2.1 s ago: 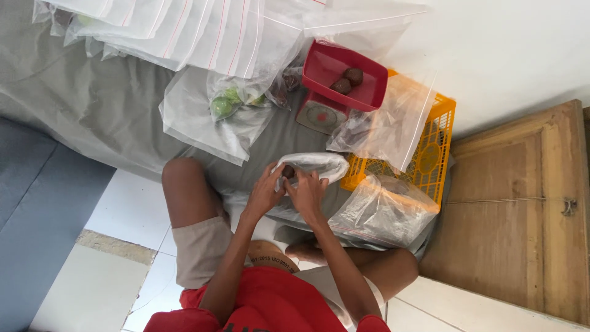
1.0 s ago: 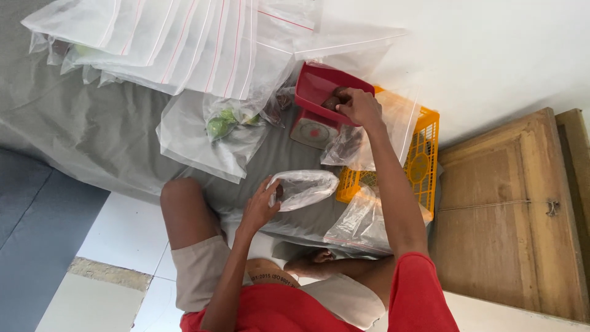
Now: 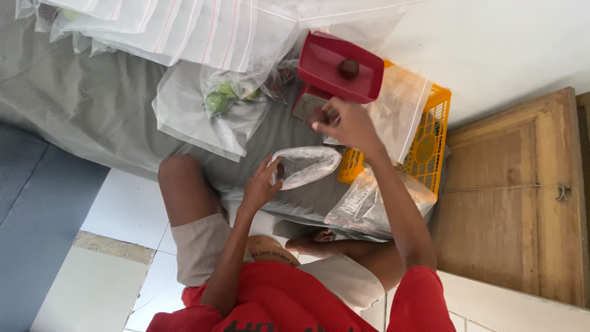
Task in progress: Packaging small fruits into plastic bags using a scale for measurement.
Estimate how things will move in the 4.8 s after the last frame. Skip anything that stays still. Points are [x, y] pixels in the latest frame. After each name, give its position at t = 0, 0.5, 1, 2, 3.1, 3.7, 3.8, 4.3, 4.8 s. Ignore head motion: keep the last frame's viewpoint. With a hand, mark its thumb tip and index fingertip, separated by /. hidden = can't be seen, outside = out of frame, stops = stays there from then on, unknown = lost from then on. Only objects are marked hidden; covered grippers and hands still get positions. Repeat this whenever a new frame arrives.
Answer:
clear zip-top plastic bag: [306, 166] [306, 162] [306, 164] [305, 168] [300, 170] [299, 167] [296, 169] [288, 177] [288, 188]
small round brown fruit: [279, 171] [279, 171] [278, 169] [279, 170] [277, 171] [276, 168] [274, 169] [267, 168] [271, 178]
small round brown fruit: [319, 117] [291, 163] [293, 167] [293, 170] [292, 170] [293, 168] [291, 169] [285, 173] [285, 185]
small round brown fruit: [348, 68] [348, 68] [348, 68] [348, 69] [310, 168] [310, 167] [308, 168] [301, 175] [300, 192]
left hand: [282, 183]/[282, 157] [282, 182]/[279, 156] [280, 180]/[279, 154] [280, 180]/[281, 156] [279, 182]/[279, 156] [274, 172]/[274, 155] [270, 174]/[267, 150] [268, 173]/[255, 170] [264, 173]/[259, 174]
right hand: [315, 128]/[323, 114] [292, 169]/[296, 155] [292, 174]/[300, 160] [351, 80]/[358, 62] [310, 181]/[316, 166] [322, 170]/[328, 154] [320, 171]/[334, 153] [310, 181]/[319, 179] [322, 195]/[319, 193]

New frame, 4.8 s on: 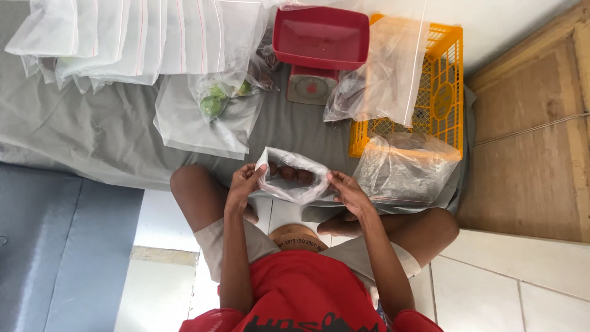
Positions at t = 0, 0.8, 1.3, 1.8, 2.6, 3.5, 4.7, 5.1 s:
clear zip-top plastic bag: [292, 176] [299, 181] [306, 170] [302, 175] [309, 175] [310, 168] [309, 177] [304, 172]
small round brown fruit: [274, 170] [277, 177] [276, 175] [275, 174] [288, 175] hidden hidden hidden
small round brown fruit: [289, 173] [294, 180] [293, 180] [292, 180] [300, 178] hidden hidden hidden
left hand: [265, 166]/[262, 167] [265, 172]/[260, 169] [257, 167]/[250, 159] [271, 163]/[262, 165] [281, 165]/[273, 164] [256, 165]/[254, 162] [248, 171]/[256, 163] [264, 176]/[258, 158]
right hand: [328, 176]/[326, 174] [333, 179]/[344, 178] [357, 175]/[360, 164] [335, 178]/[340, 175] [339, 174]/[348, 172] [367, 173]/[369, 163] [360, 178]/[364, 175] [345, 171]/[355, 170]

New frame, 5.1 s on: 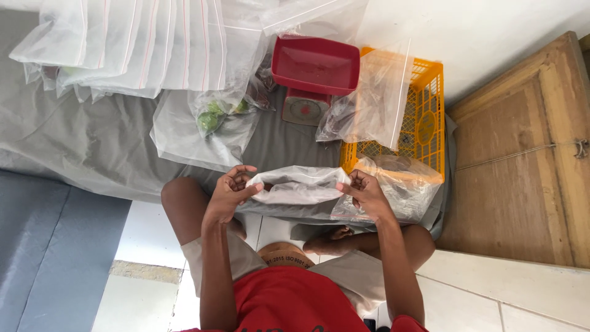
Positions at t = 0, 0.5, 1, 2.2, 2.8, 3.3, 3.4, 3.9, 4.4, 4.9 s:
clear zip-top plastic bag: [299, 186] [297, 189] [297, 170] [300, 177] [300, 182] [304, 171] [309, 169] [307, 151] [302, 169] [302, 165]
left hand: [260, 188]/[254, 171] [241, 189]/[241, 179] [242, 161]/[241, 155] [240, 179]/[252, 175] [261, 185]/[254, 183] [244, 168]/[237, 167] [246, 158]/[238, 153] [251, 136]/[247, 133] [256, 162]/[248, 162] [263, 166]/[263, 168]
right hand: [338, 187]/[348, 186] [353, 192]/[357, 190] [353, 173]/[355, 161] [359, 176]/[349, 174] [341, 187]/[353, 188] [365, 176]/[372, 179] [371, 172]/[378, 165] [363, 151]/[370, 146] [350, 177]/[353, 173] [343, 175]/[342, 171]

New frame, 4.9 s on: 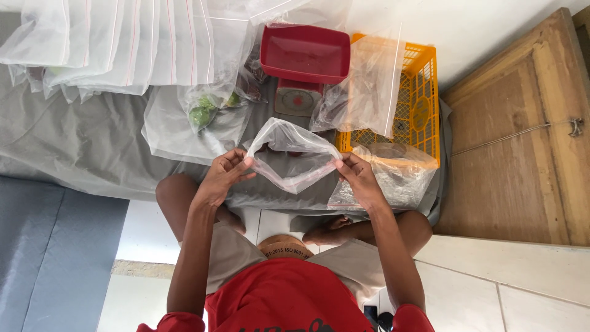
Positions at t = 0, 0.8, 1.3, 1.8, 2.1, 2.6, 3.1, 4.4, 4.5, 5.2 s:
clear zip-top plastic bag: [293, 155] [296, 162] [299, 153] [295, 147] [295, 139] [296, 144] [296, 155] [298, 169] [297, 161] [300, 137]
left hand: [253, 157]/[253, 159] [249, 171]/[249, 165] [234, 147]/[229, 140] [229, 124]/[232, 119] [238, 132]/[231, 129] [231, 142]/[238, 135] [250, 157]/[243, 152] [221, 129]/[234, 133] [218, 126]/[227, 137] [241, 136]/[238, 107]
right hand: [335, 163]/[335, 159] [344, 165]/[350, 165] [367, 160]/[370, 146] [362, 140]/[367, 128] [355, 145]/[365, 136] [365, 154]/[356, 148] [349, 165]/[356, 162] [387, 154]/[390, 158] [388, 145]/[385, 152] [378, 148]/[375, 125]

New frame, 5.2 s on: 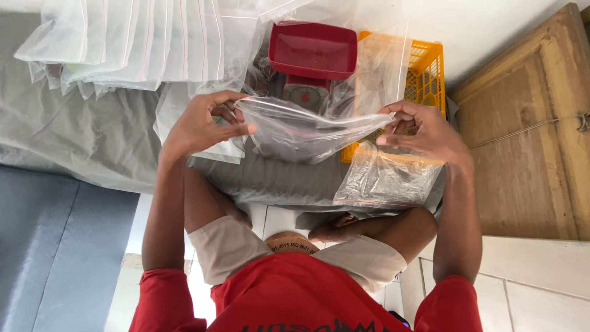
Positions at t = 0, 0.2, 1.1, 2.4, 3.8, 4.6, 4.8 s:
clear zip-top plastic bag: [306, 130] [304, 133] [310, 133] [308, 147] [317, 185] stops
left hand: [250, 128]/[247, 101] [247, 116]/[249, 104] [244, 104]/[252, 103] [246, 118]/[252, 119] [288, 156]/[292, 155] stops
right hand: [382, 141]/[380, 118] [377, 125]/[378, 113] [388, 116]/[389, 122] [390, 176]/[392, 173] [297, 163]/[298, 160] stops

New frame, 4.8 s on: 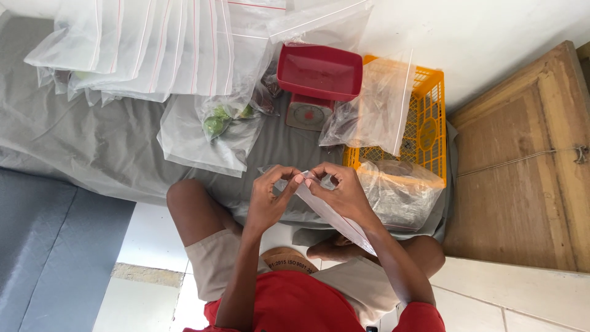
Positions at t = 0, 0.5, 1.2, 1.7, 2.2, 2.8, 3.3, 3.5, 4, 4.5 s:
clear zip-top plastic bag: [324, 207] [326, 211] [326, 212] [322, 207] [312, 200] [308, 196] [308, 194] [308, 192] stops
left hand: [298, 174]/[302, 174] [298, 176]/[301, 176] [299, 175]/[301, 176] [294, 173]/[297, 174] [300, 178]/[299, 187] [305, 185]/[296, 198] [304, 182]/[291, 199] [301, 180]/[287, 197] [305, 176]/[290, 195] [296, 178]/[291, 192]
right hand: [308, 182]/[308, 182] [306, 181]/[305, 181] [306, 178]/[304, 181] [302, 178]/[304, 179] [305, 185]/[304, 185] [308, 192]/[309, 189] [314, 191]/[314, 190] [314, 191]/[316, 188] [310, 191]/[313, 187] [318, 191]/[319, 187]

